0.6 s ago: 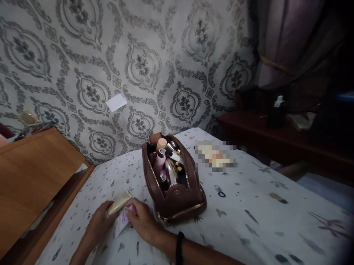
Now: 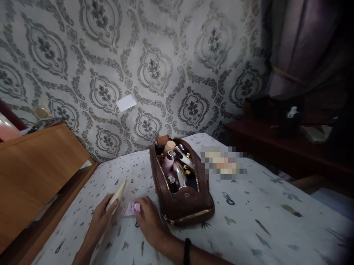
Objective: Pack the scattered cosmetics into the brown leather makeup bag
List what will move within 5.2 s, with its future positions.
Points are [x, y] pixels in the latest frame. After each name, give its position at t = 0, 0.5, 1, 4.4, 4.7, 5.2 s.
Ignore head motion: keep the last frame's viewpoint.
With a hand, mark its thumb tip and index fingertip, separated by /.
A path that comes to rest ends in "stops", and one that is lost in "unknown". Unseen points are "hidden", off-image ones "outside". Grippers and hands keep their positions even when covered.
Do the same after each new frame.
cream-yellow tube with white cap: [117, 196] [123, 203] [125, 206] [121, 201] [125, 205] [118, 205]
pink cosmetic tube: [132, 209] [130, 210] [131, 215] [120, 211] hidden hidden
left hand: [118, 199]/[119, 195] [123, 212]/[121, 200] [118, 214]/[118, 200] [86, 198]/[92, 192] [107, 195]/[114, 199] [102, 200]/[110, 194]
right hand: [138, 212]/[133, 205] [133, 201]/[133, 200] [133, 197]/[134, 200] [128, 206]/[129, 196] [124, 215]/[128, 195] [123, 209]/[127, 201]

